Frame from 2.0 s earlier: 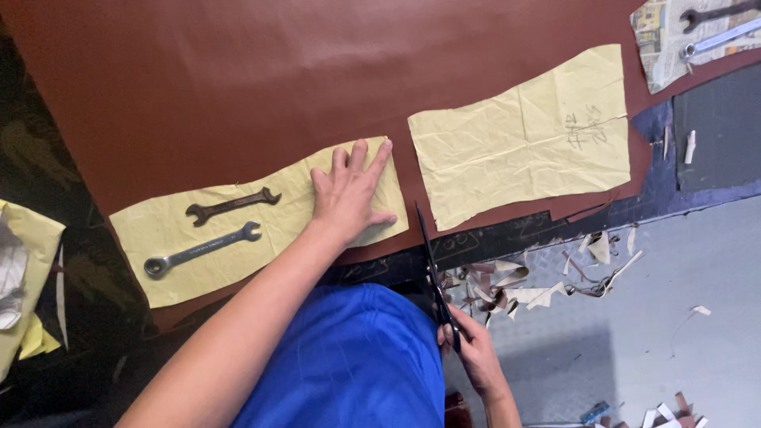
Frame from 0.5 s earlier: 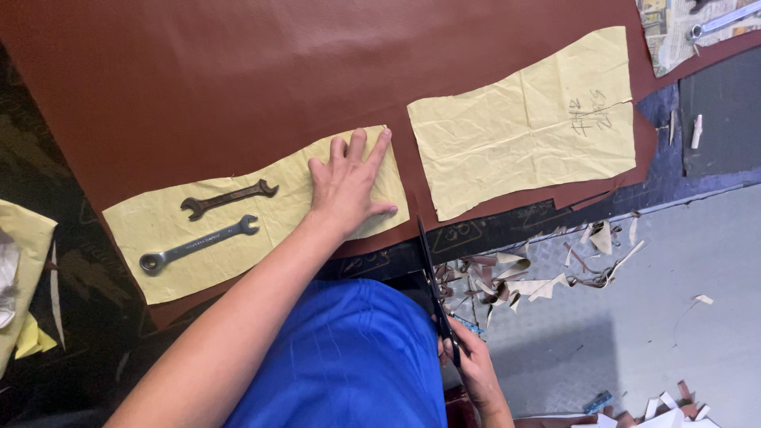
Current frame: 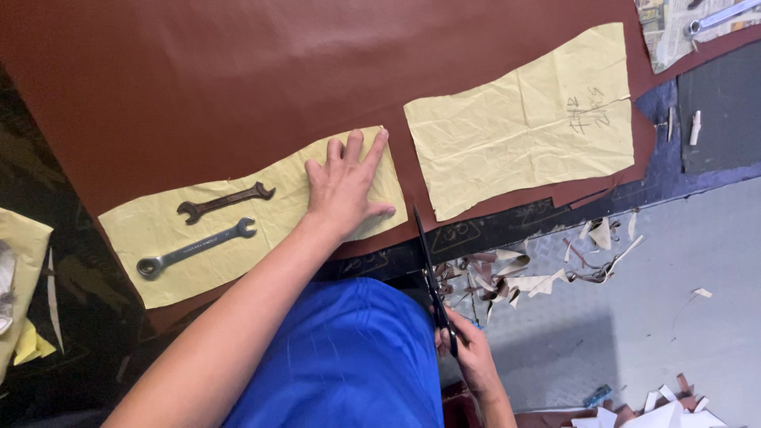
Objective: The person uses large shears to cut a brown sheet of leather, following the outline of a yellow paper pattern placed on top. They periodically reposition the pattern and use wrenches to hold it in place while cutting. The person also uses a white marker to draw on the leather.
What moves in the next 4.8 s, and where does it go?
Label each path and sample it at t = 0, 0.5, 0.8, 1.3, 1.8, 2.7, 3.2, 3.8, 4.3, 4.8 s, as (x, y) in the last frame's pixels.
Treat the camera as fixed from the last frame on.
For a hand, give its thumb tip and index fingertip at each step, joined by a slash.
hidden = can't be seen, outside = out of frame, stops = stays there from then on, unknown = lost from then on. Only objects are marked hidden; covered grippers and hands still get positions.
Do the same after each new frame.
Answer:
large black shears: (433, 281) (430, 268) (428, 259) (427, 251) (423, 243) (421, 212) (445, 248) (508, 231) (489, 179) (489, 174)
left hand: (390, 218)/(383, 133) (389, 216)/(383, 130) (389, 216)/(382, 132) (388, 220)/(381, 134) (388, 221)/(380, 137) (394, 221)/(381, 135) (397, 226)/(385, 140) (380, 260)/(382, 259) (418, 218)/(419, 211) (413, 216)/(420, 216)
right hand: (441, 332)/(434, 308) (438, 321)/(434, 298) (435, 312)/(430, 291) (434, 304)/(428, 282) (434, 293)/(426, 273) (434, 264)/(426, 247) (469, 301)/(452, 288) (575, 237)/(545, 233) (545, 164)/(524, 173) (542, 161)/(524, 168)

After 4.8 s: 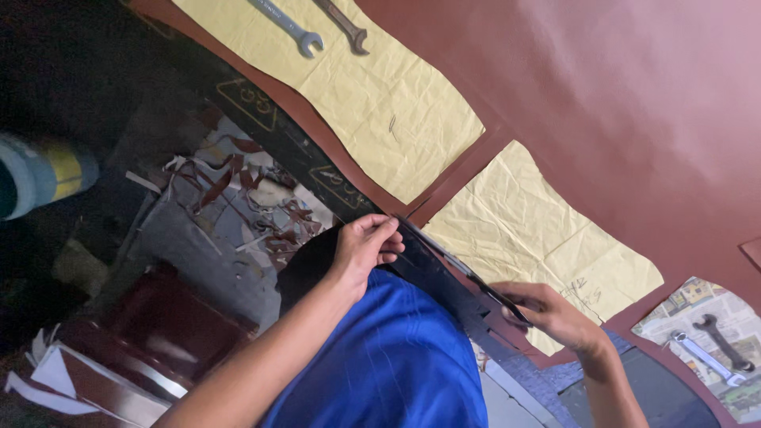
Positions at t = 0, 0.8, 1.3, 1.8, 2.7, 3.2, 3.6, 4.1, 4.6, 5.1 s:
large black shears: (465, 270) (461, 261) (454, 260) (441, 255) (423, 248) (411, 244) (401, 240) (396, 229) (388, 218) (386, 214)
narrow brown leather strip: hidden (376, 205) (377, 210) (374, 210) (373, 212) (374, 212) (369, 214) (366, 213) (360, 214) (355, 210)
left hand: (393, 224)/(396, 230) (392, 225)/(395, 233) (393, 227)/(396, 235) (392, 230)/(395, 239) (388, 240)/(391, 248) (389, 249)/(389, 258) (383, 256)/(383, 264) (378, 262)/(377, 271) (369, 270)/(365, 280) (361, 276)/(360, 278)
right hand: (502, 309)/(484, 296) (505, 304)/(487, 283) (500, 303)/(483, 282) (483, 300)/(468, 280) (457, 299)/(447, 276) (437, 297)/(429, 277) (423, 293)/(416, 275) (416, 279)/(408, 262) (415, 269)/(408, 254) (414, 263)/(409, 244)

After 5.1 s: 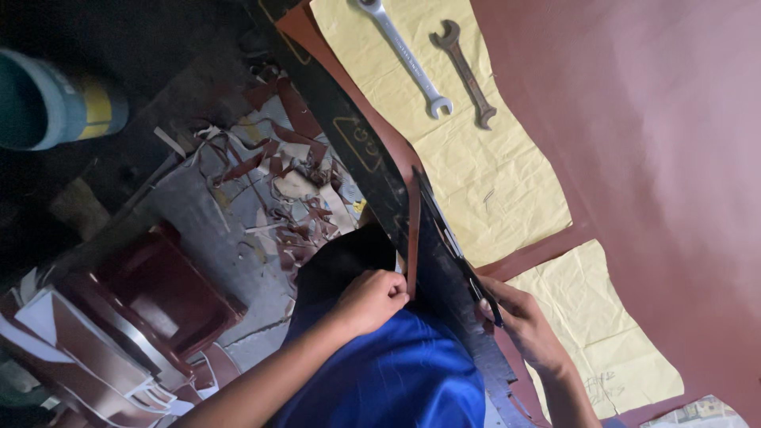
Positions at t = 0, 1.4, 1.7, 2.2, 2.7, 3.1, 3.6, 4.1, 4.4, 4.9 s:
large black shears: (453, 244) (448, 233) (444, 227) (439, 224) (427, 229) (411, 223) (395, 220) (380, 212) (372, 202) (360, 184)
narrow brown leather strip: (413, 228) (394, 207) (392, 206) (389, 206) (380, 215) (372, 224) (359, 239) (349, 242) (344, 242) (338, 239)
left hand: (407, 295)/(403, 296) (392, 208)/(393, 216) (392, 214)/(393, 222) (391, 229)/(391, 235) (384, 249)/(383, 256) (376, 259)/(374, 267) (361, 276)/(361, 281) (349, 282)/(349, 288) (344, 283)/(345, 288) (337, 284)/(332, 289)
right hand: (478, 302)/(466, 277) (489, 285)/(475, 264) (490, 282)/(478, 257) (484, 279)/(472, 254) (470, 282)/(455, 260) (444, 278)/(437, 257) (426, 276)/(419, 255) (411, 271)/(406, 249) (401, 259)/(394, 240) (386, 238)/(380, 222)

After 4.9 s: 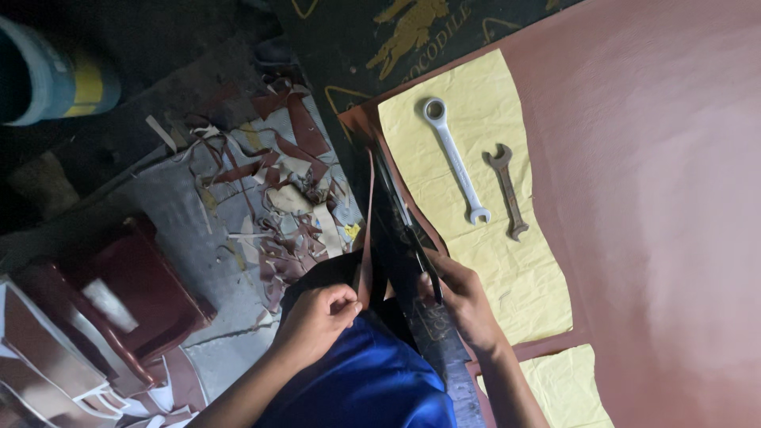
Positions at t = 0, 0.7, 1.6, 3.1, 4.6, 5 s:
large black shears: (407, 219) (408, 215) (709, 300) (734, 291) stops
long yellow paper pattern: (478, 206) (478, 206) (478, 206) (520, 150) (523, 151) (533, 130)
narrow brown leather strip: (366, 262) (335, 281) hidden hidden hidden hidden
left hand: (360, 306)/(353, 310) (328, 301)/(323, 300) (511, 62)/(530, 47) (533, 23)/(543, 7) (496, 155)/(538, 97) (509, 164)/(558, 117)
right hand: (424, 274)/(413, 254) (414, 264)/(404, 242) (616, 314)/(642, 310) (560, 251)/(566, 253) (509, 245)/(561, 238) (505, 256)/(565, 245)

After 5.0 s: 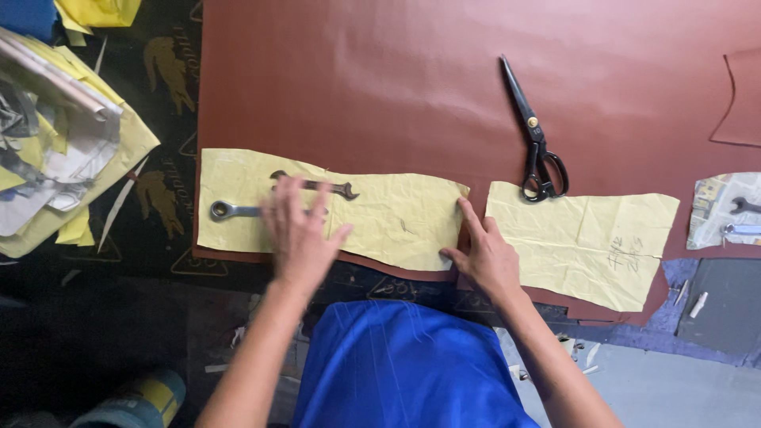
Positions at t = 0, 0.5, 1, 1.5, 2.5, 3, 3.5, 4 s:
large black shears: (534, 128) (534, 128) (540, 135) (543, 231) (475, 225) (478, 223) (520, 215) (520, 190)
left hand: (352, 229)/(328, 183) (435, 248)/(453, 191) (421, 241)/(457, 190) (426, 244)/(451, 183) (429, 245)/(451, 180) (434, 245)/(451, 184) (429, 241)/(452, 184) (421, 232)/(446, 184)
right hand: (444, 254)/(465, 197) (480, 227)/(500, 185) (520, 198)/(538, 180) (527, 283)/(514, 280) (465, 283)/(450, 269) (466, 280)/(453, 265) (561, 261)/(539, 249) (574, 216)/(548, 215)

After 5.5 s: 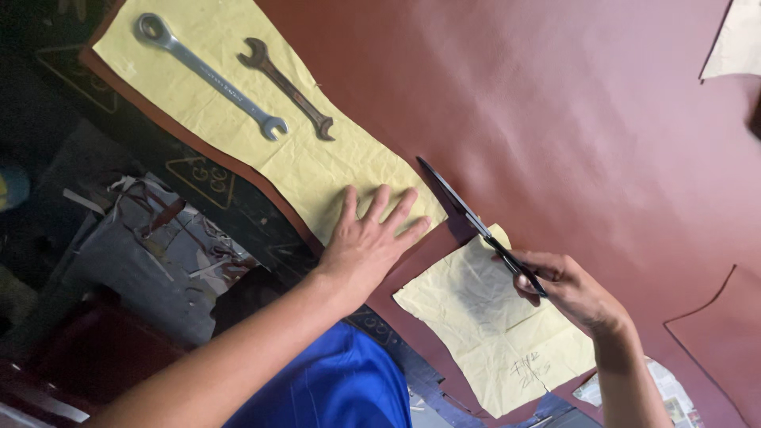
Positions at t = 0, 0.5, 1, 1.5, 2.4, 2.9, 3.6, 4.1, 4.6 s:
large black shears: (480, 228) (480, 212) (482, 197) (472, 186) (446, 181) (438, 179) (423, 167) (416, 159) (407, 161)
left hand: (385, 247)/(427, 214) (391, 250)/(425, 217) (390, 256)/(426, 217) (392, 259)/(428, 217) (401, 265)/(425, 225) (402, 258)/(425, 234) (406, 258)/(406, 261) (404, 250)/(411, 244) (265, 70)/(243, 32)
right hand: (515, 278)/(496, 265) (517, 259)/(500, 246) (534, 244)/(517, 234) (529, 234)/(498, 213) (483, 233)/(472, 220) (468, 236)/(459, 217) (447, 226)/(436, 210) (441, 219)/(429, 206) (433, 219)/(423, 207)

